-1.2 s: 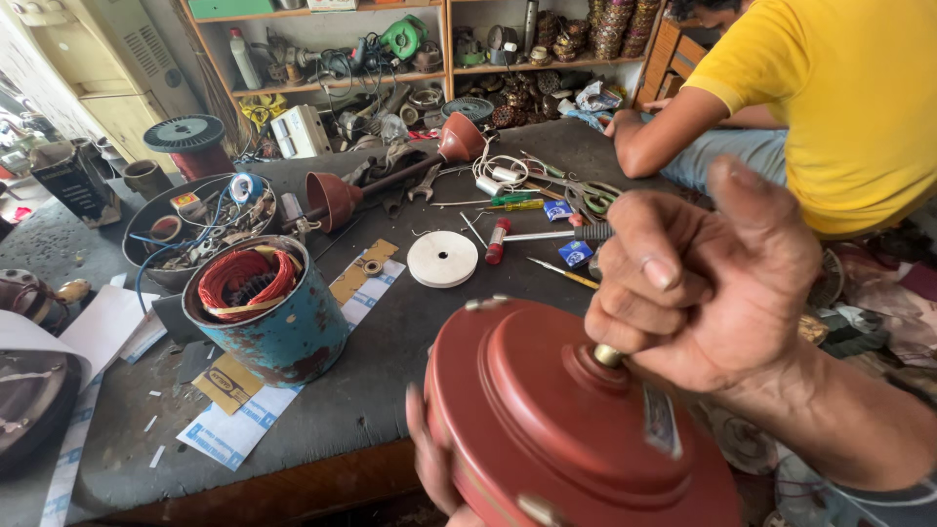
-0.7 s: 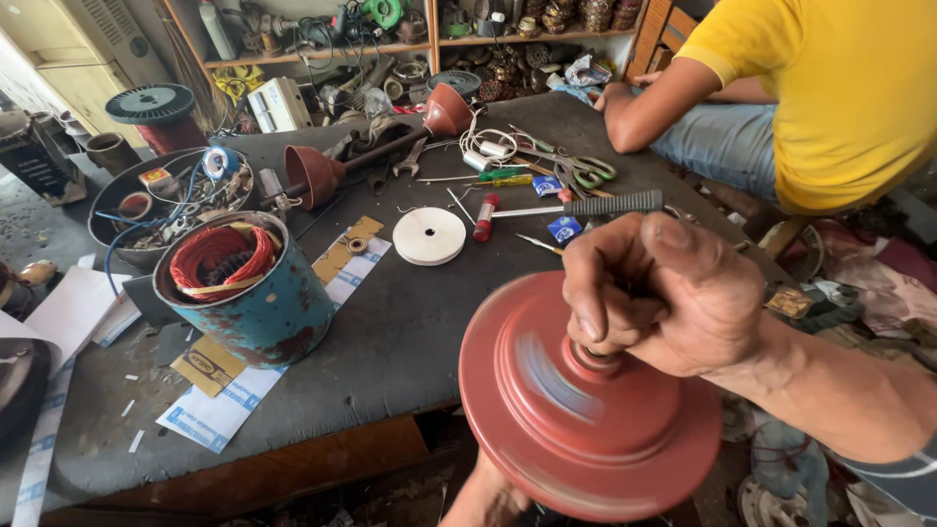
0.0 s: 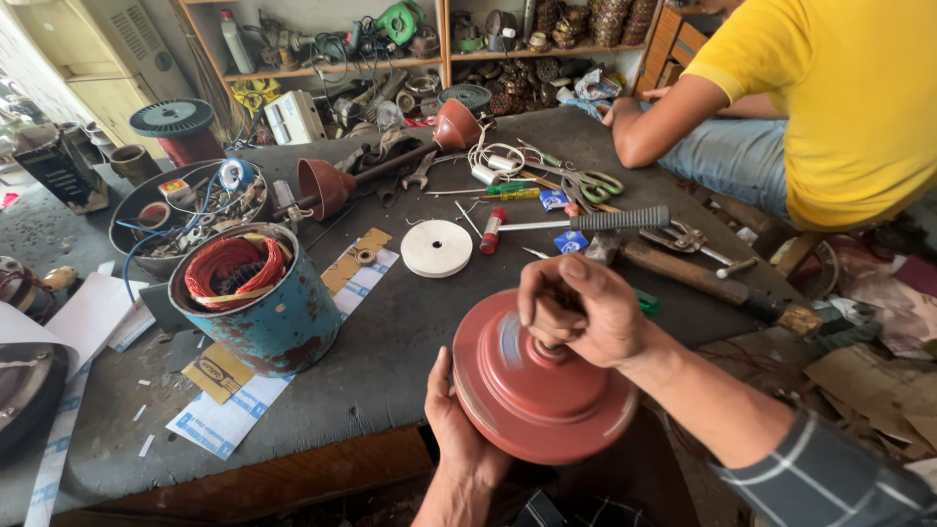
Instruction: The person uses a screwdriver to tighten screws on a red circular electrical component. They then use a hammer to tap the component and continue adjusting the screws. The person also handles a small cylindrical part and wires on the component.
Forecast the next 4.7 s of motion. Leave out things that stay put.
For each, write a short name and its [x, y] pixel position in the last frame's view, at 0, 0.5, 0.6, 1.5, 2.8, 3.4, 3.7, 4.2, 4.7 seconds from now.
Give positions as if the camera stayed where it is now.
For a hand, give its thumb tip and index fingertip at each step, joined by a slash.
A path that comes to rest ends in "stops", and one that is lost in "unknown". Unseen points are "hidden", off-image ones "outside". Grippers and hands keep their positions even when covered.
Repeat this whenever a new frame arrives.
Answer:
red circular fan motor housing: [543, 376] [505, 329] [507, 329] [503, 328] [521, 325] stops
left hand: [440, 348]/[498, 336] [436, 297]/[440, 274] [437, 298]/[439, 274] [436, 297]/[441, 272] [538, 270]/[529, 219] [534, 265]/[512, 222] [533, 265]/[513, 220] [527, 266]/[506, 219] [525, 267]/[507, 209]
right hand: [576, 264]/[536, 319] [520, 218]/[488, 250] [517, 226]/[490, 245] [542, 266]/[536, 254] [550, 249]/[538, 254] [548, 258]/[547, 265] [549, 261]/[549, 263] [549, 261]/[546, 256] [538, 271]/[534, 277]

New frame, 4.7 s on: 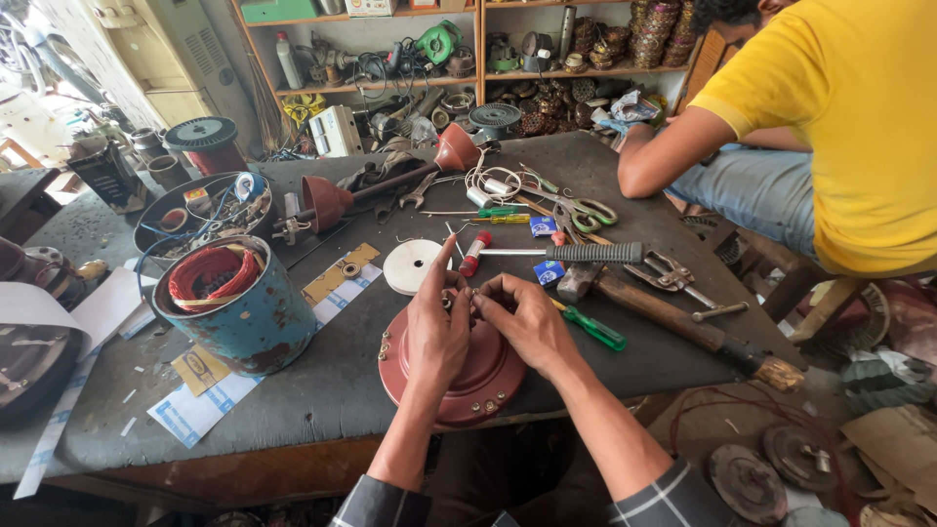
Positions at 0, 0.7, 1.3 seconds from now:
left hand: [464, 295]/[448, 237] [459, 300]/[440, 236] [449, 287]/[429, 229]
right hand: [477, 300]/[477, 304] [473, 294]/[477, 274] [464, 312]/[473, 289]

